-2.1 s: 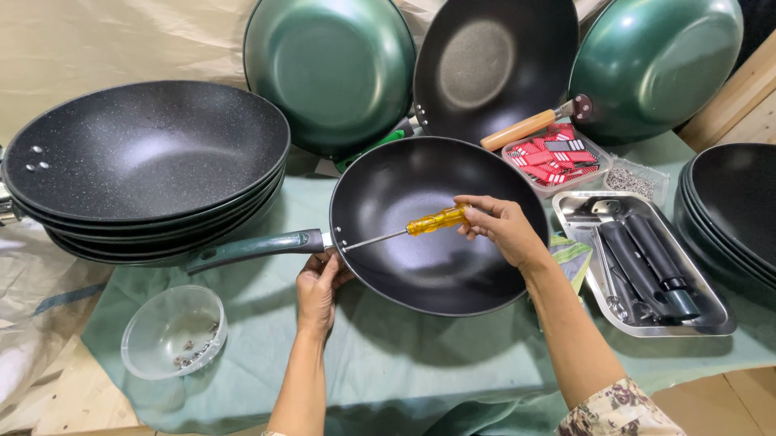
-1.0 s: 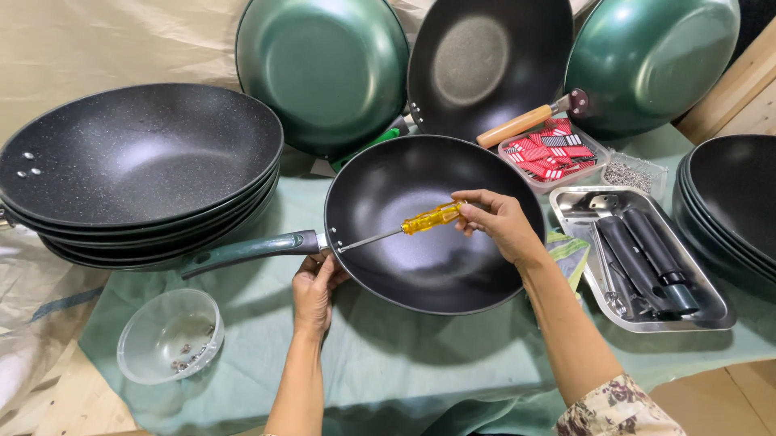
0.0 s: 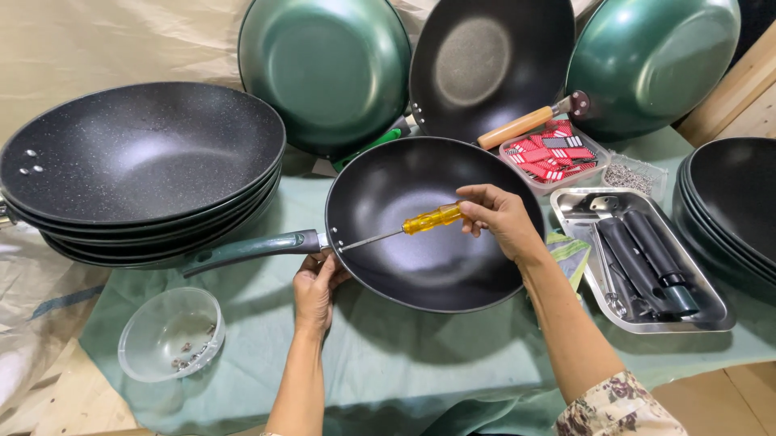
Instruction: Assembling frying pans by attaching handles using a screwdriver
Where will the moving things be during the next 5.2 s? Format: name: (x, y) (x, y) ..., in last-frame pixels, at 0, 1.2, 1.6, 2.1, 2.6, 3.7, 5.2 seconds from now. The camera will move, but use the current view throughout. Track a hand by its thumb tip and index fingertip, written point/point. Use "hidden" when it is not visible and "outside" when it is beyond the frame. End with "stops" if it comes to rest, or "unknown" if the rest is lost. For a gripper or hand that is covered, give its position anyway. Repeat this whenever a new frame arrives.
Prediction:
right hand: (462, 206)/(459, 190) (462, 205)/(454, 191) (461, 203)/(455, 198) (459, 205)/(454, 198) (462, 200)/(454, 207) (461, 206)/(456, 197) (460, 202)/(448, 205)

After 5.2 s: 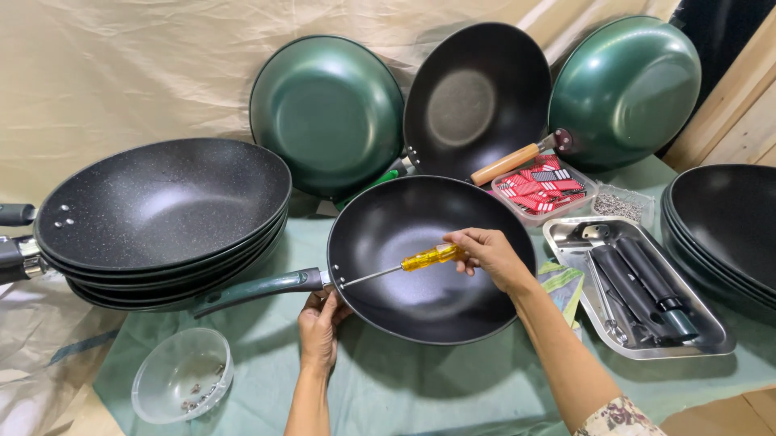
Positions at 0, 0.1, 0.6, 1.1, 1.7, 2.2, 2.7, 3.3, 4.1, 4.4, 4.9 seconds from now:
yellow-handled screwdriver: (415, 262) (414, 261) (412, 257) (411, 256) (406, 256) (407, 255) (409, 256) (407, 257) (411, 262) (410, 269) (554, 312)
left hand: (334, 291)/(335, 288) (334, 291)/(334, 288) (334, 290)/(334, 287) (332, 291)/(331, 287) (331, 291)/(329, 283) (332, 288)/(327, 287) (332, 289)/(327, 287) (329, 290)/(326, 290) (329, 288)/(329, 290) (330, 287)/(332, 286) (426, 365)/(428, 360)
right hand: (452, 238)/(442, 241) (454, 234)/(441, 240) (451, 238)/(443, 234) (452, 240)/(443, 228) (449, 236)/(439, 228) (446, 239)/(443, 227) (447, 239)/(443, 231) (445, 240)/(441, 229) (445, 240)/(443, 242) (450, 250)/(447, 244) (633, 336)/(624, 315)

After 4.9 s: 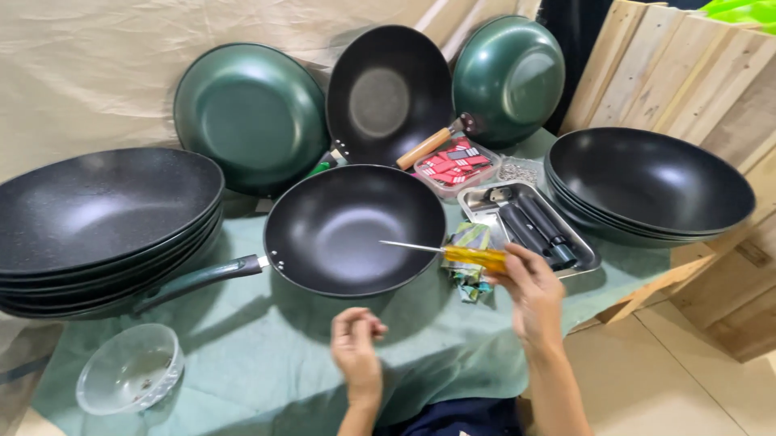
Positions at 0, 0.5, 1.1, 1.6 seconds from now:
yellow-handled screwdriver: (456, 253) (555, 317) (486, 278) hidden
left hand: (363, 319)/(364, 314) (521, 321)/(525, 303) (485, 301)/(479, 271) (431, 297)/(429, 288)
right hand: (510, 258)/(506, 246) (602, 349)/(610, 333) (496, 313)/(489, 297) (458, 280)/(455, 265)

